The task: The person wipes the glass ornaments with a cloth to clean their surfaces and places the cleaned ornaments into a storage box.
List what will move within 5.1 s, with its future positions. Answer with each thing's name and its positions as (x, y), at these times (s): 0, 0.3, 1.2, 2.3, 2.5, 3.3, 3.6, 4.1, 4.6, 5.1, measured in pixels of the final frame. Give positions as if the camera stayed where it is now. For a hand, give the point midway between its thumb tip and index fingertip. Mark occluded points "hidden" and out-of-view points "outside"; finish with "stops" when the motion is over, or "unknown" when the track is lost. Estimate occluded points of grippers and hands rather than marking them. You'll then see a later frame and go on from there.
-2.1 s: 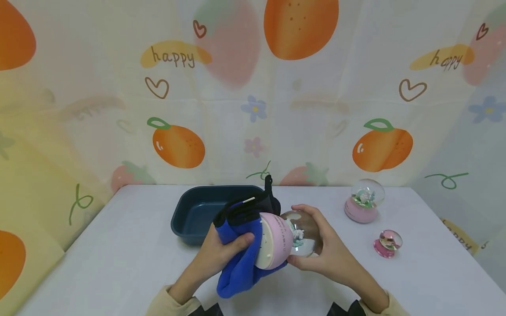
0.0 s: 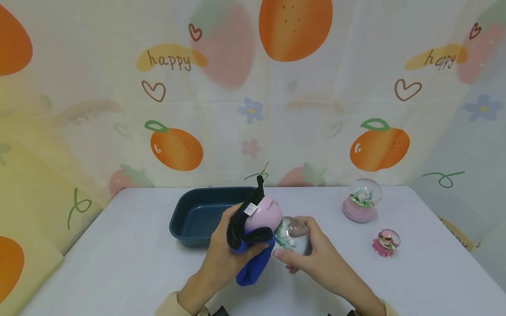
blue and black cloth: (250, 240) (243, 243) (230, 230) (209, 218) (209, 218) (223, 225) (225, 225) (225, 224) (229, 228) (234, 230)
large snow globe with pale pink base: (278, 227) (277, 230) (283, 222) (258, 192) (254, 195) (249, 201) (251, 201) (243, 199) stops
left hand: (253, 224) (243, 219) (226, 209) (209, 196) (210, 198) (222, 207) (224, 210) (225, 211) (229, 212) (234, 217)
right hand: (278, 236) (274, 237) (285, 224) (259, 191) (253, 190) (243, 196) (245, 195) (246, 197) (269, 211) (292, 218)

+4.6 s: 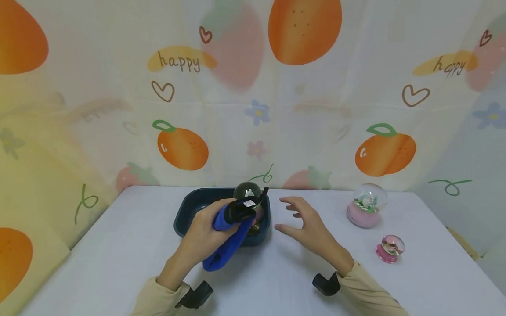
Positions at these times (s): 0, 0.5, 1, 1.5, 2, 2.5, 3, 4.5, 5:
blue and black cloth: (233, 228) (238, 230) (239, 232) (241, 234) (242, 234) (245, 238) (242, 233) (245, 234) (249, 238)
small snow globe with bright pink base: (390, 248) (390, 248) (390, 248) (390, 248) (388, 249) (387, 249) (353, 249) (331, 242) (315, 251)
left hand: (234, 213) (238, 217) (240, 221) (242, 223) (242, 223) (246, 226) (242, 223) (243, 223) (250, 225)
right hand: (273, 212) (295, 221) (316, 228) (331, 231) (354, 240) (374, 246) (338, 247) (320, 243) (303, 252)

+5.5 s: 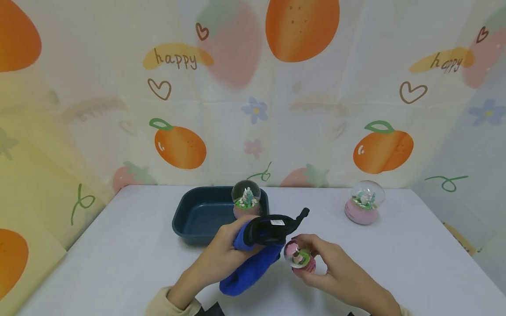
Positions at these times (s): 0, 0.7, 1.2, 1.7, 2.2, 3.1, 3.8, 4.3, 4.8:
blue and black cloth: (258, 248) (270, 265) (271, 267) (262, 262) (267, 266) (263, 262) (267, 262) (269, 266) (265, 271)
small snow globe with bright pink base: (300, 255) (301, 262) (299, 260) (296, 257) (298, 254) (297, 254) (292, 256) (290, 258) (295, 266)
left hand: (262, 233) (278, 248) (280, 249) (268, 243) (277, 246) (269, 239) (273, 253) (279, 254) (278, 255)
right hand: (288, 255) (286, 258) (287, 260) (289, 259) (290, 254) (292, 253) (290, 255) (288, 260) (285, 267)

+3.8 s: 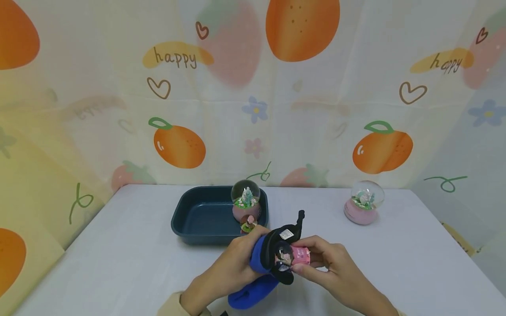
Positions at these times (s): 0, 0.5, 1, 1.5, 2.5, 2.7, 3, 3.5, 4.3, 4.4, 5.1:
blue and black cloth: (266, 262) (268, 266) (264, 271) (259, 269) (260, 266) (260, 266) (265, 269) (263, 266) (265, 272) (265, 272) (264, 268)
right hand: (290, 255) (288, 260) (285, 267) (285, 270) (285, 266) (288, 268) (289, 264) (286, 260) (292, 267) (291, 267) (291, 258)

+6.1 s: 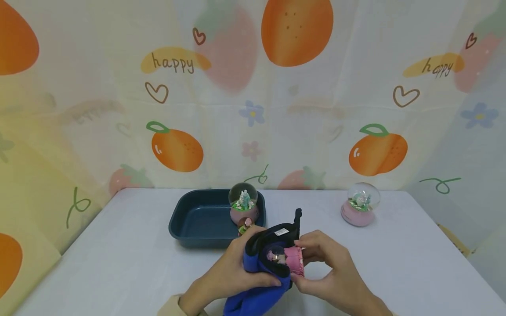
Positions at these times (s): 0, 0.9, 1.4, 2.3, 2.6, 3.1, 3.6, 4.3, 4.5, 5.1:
blue and black cloth: (263, 270) (264, 269) (263, 270) (258, 264) (261, 264) (255, 257) (257, 260) (254, 255) (258, 254) (262, 265)
small snow globe with bright pink base: (287, 259) (298, 251) (300, 249) (293, 264) (292, 260) (286, 257) (289, 261) (291, 254) (292, 253) (292, 264)
left hand: (273, 256) (267, 256) (266, 255) (266, 243) (273, 247) (260, 232) (265, 241) (254, 231) (261, 234) (270, 243)
right hand: (287, 258) (292, 249) (291, 246) (282, 263) (284, 260) (282, 257) (285, 259) (287, 255) (288, 254) (281, 264)

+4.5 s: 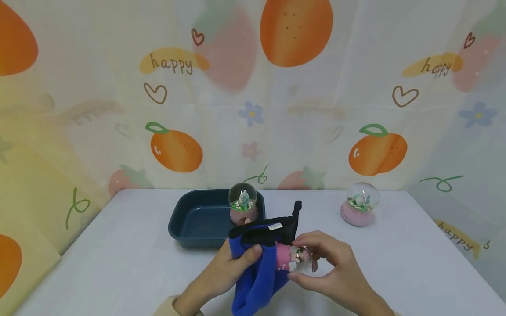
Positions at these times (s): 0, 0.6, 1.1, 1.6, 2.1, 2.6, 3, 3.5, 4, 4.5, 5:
blue and black cloth: (258, 259) (262, 269) (264, 271) (263, 270) (263, 272) (259, 272) (261, 274) (261, 270) (261, 273) stops
small snow globe with bright pink base: (293, 258) (292, 268) (288, 263) (292, 261) (289, 260) (293, 268) (287, 262) (292, 267) (287, 262) (291, 270) (290, 270)
left hand: (261, 238) (270, 247) (276, 255) (270, 252) (275, 258) (272, 253) (272, 258) (273, 252) (270, 256) (270, 250) (268, 255)
right hand: (288, 259) (281, 269) (285, 267) (281, 261) (285, 262) (284, 270) (283, 263) (285, 272) (282, 262) (284, 272) (284, 274)

